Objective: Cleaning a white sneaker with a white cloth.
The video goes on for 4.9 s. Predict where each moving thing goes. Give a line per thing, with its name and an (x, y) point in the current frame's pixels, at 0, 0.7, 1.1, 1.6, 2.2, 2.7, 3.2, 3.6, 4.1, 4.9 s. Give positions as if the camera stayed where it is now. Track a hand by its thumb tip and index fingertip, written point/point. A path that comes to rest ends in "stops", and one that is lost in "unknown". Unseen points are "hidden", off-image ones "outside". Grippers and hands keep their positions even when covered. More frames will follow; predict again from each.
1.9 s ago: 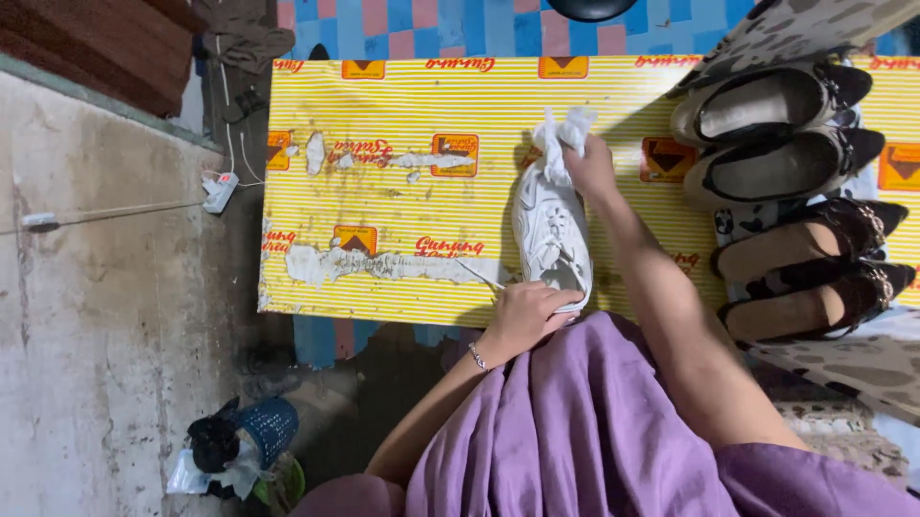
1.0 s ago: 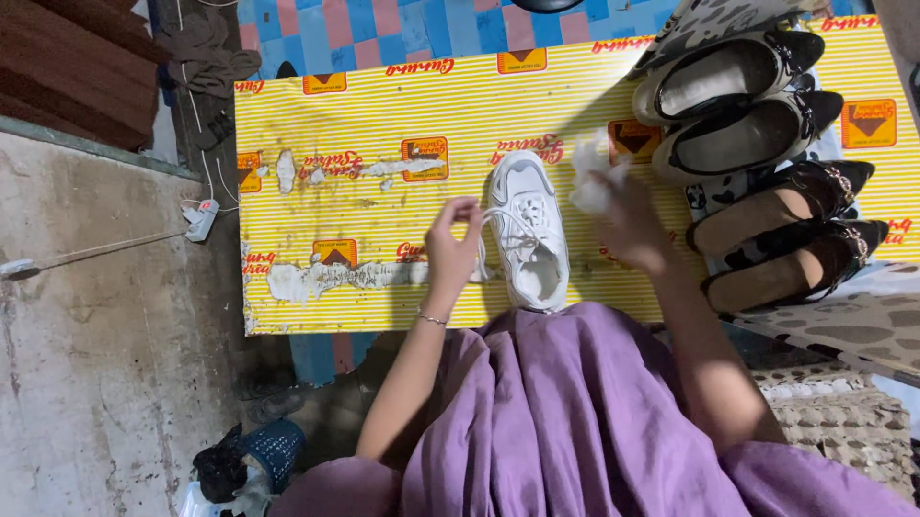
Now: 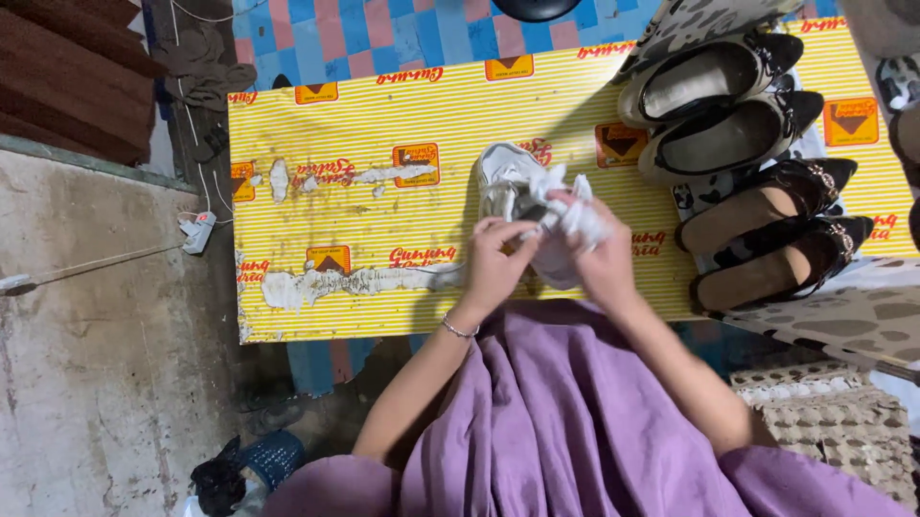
white sneaker: (523, 205) (536, 204) (530, 209) (504, 219) (510, 217) (510, 217) (501, 223) (504, 234) (510, 233) (507, 218)
white cloth: (571, 210) (500, 276) (542, 251) (597, 217) (506, 273) (597, 189) (536, 178) (462, 186) (495, 194) (545, 206)
left hand: (546, 243)/(538, 234) (518, 208)/(529, 201) (507, 216)/(516, 208) (516, 276)/(517, 271) (472, 256)/(473, 251) (481, 224)/(479, 185) (545, 322)/(551, 313) (554, 298)/(550, 290) (546, 292)/(545, 291) (558, 281)/(560, 267)
right hand: (563, 233)/(549, 201) (514, 274)/(492, 247) (486, 273)/(484, 255) (599, 199)/(596, 181) (503, 283)/(500, 267) (643, 159)/(609, 172) (541, 158)/(533, 138) (466, 176)/(463, 158) (462, 237)/(465, 232) (548, 187)/(537, 175)

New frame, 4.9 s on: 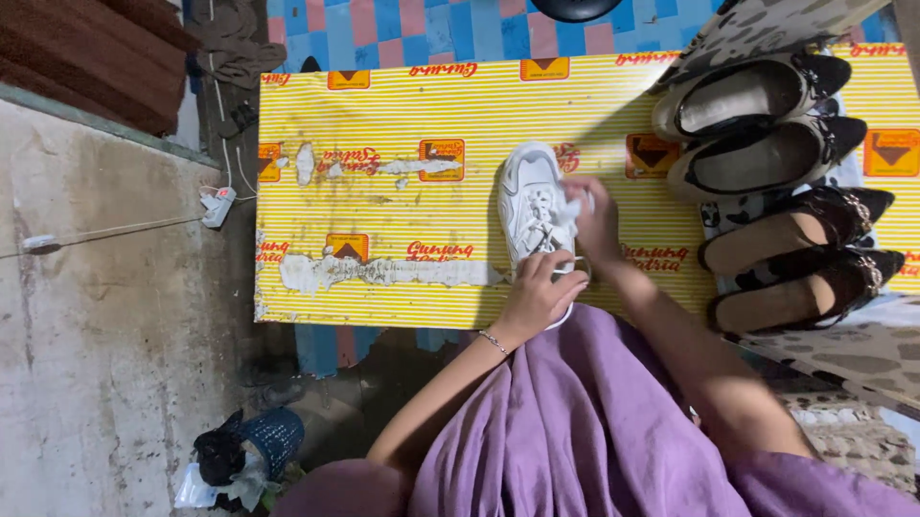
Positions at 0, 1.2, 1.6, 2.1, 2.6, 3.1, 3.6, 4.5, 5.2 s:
white sneaker: (536, 224) (555, 229) (557, 233) (557, 229) (544, 215) (547, 225) (519, 235) (526, 238) (531, 234)
white cloth: (572, 214) (598, 319) (522, 218) (562, 216) (613, 212) (519, 298) (571, 231) (475, 244) (490, 241)
left hand: (582, 291)/(585, 278) (518, 265)/(523, 246) (495, 246)/(500, 234) (550, 273)/(521, 219) (531, 234)/(536, 215) (513, 243)/(514, 225) (511, 277)/(474, 222) (504, 274)/(490, 263) (509, 274)/(510, 279)
right hand: (577, 196)/(567, 183) (601, 309)/(584, 298) (527, 248)/(519, 232) (548, 338)/(544, 337) (608, 233)/(616, 194) (553, 330)/(530, 312) (586, 233)/(580, 207) (478, 257)/(461, 241) (493, 256)/(475, 243)

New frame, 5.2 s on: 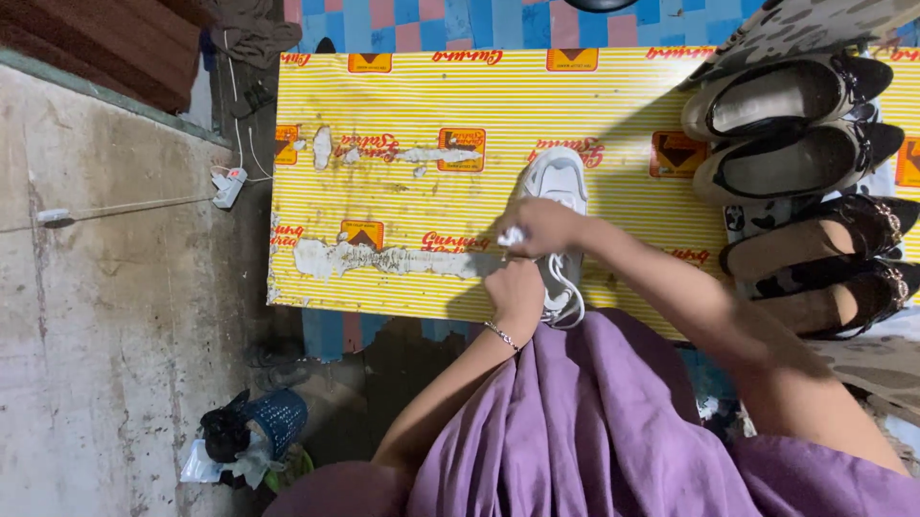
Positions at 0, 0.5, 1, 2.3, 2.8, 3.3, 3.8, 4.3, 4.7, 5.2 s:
white cloth: (510, 237) (549, 185) (614, 245) (566, 202) (602, 231) (519, 184) (510, 190) (508, 208) (504, 221) (499, 236)
left hand: (526, 272)/(526, 276) (525, 269)/(517, 265) (522, 267)/(507, 257) (535, 267)/(516, 266) (534, 266)/(516, 265) (536, 262)/(521, 265) (529, 262)/(521, 271) (531, 265)/(516, 270) (521, 271)/(515, 272) (521, 273)/(519, 279)
right hand: (513, 253)/(495, 239) (560, 194)/(548, 174) (613, 237)/(600, 233) (571, 223)/(568, 191) (613, 233)/(608, 239) (531, 206)/(519, 191) (518, 181)/(501, 174) (517, 218)/(512, 211) (510, 221)/(501, 199) (509, 231)/(497, 228)

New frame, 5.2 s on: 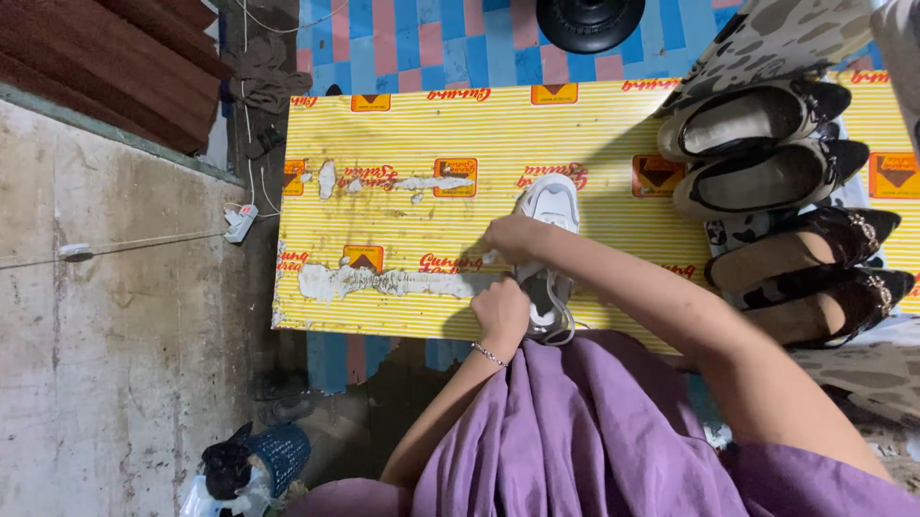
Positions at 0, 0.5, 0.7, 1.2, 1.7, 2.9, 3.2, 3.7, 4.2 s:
white sneaker: (548, 256) (547, 253) (547, 253) (544, 210) (522, 221) (541, 235) (565, 244) (513, 223) (509, 233)
white cloth: (492, 256) (517, 190) (566, 158) (574, 121) (544, 191) (571, 202) (560, 219) (542, 245) (584, 217)
left hand: (513, 290)/(512, 297) (529, 281)/(513, 289) (528, 279)/(513, 286) (527, 269)/(508, 262) (510, 228)/(477, 178) (563, 247)/(540, 222) (595, 261)/(572, 232) (496, 236)/(463, 219) (483, 258)/(448, 242)
right hand: (501, 251)/(489, 248) (524, 191)/(513, 186) (559, 161)/(560, 158) (530, 140)/(553, 115) (519, 189)/(533, 175) (574, 191)/(561, 192) (597, 214)/(597, 230) (528, 250)/(528, 219) (579, 216)/(589, 193)

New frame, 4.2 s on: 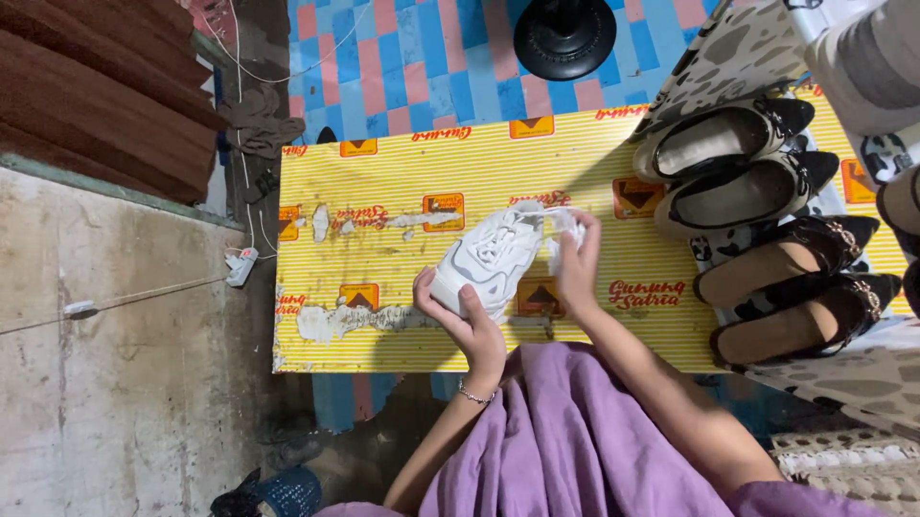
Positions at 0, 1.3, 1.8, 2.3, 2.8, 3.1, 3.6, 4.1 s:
white sneaker: (489, 258) (551, 292) (516, 277) (531, 242) (506, 275) (496, 288) (515, 287) (500, 257)
white cloth: (565, 236) (558, 234) (563, 242) (622, 183) (521, 321) (531, 299) (557, 224) (569, 263)
left hand: (465, 285)/(431, 271) (569, 363)/(567, 335) (500, 319)/(489, 277) (495, 312)/(464, 265) (512, 306)/(481, 247) (498, 302)/(481, 245) (500, 296)/(490, 241) (482, 255)/(466, 212)
right hand: (560, 235)/(568, 212) (546, 237)/(539, 230) (541, 239)/(535, 243) (568, 211)/(603, 169) (516, 327)/(504, 298) (505, 315)/(511, 281) (536, 233)/(539, 218) (552, 248)/(546, 244)

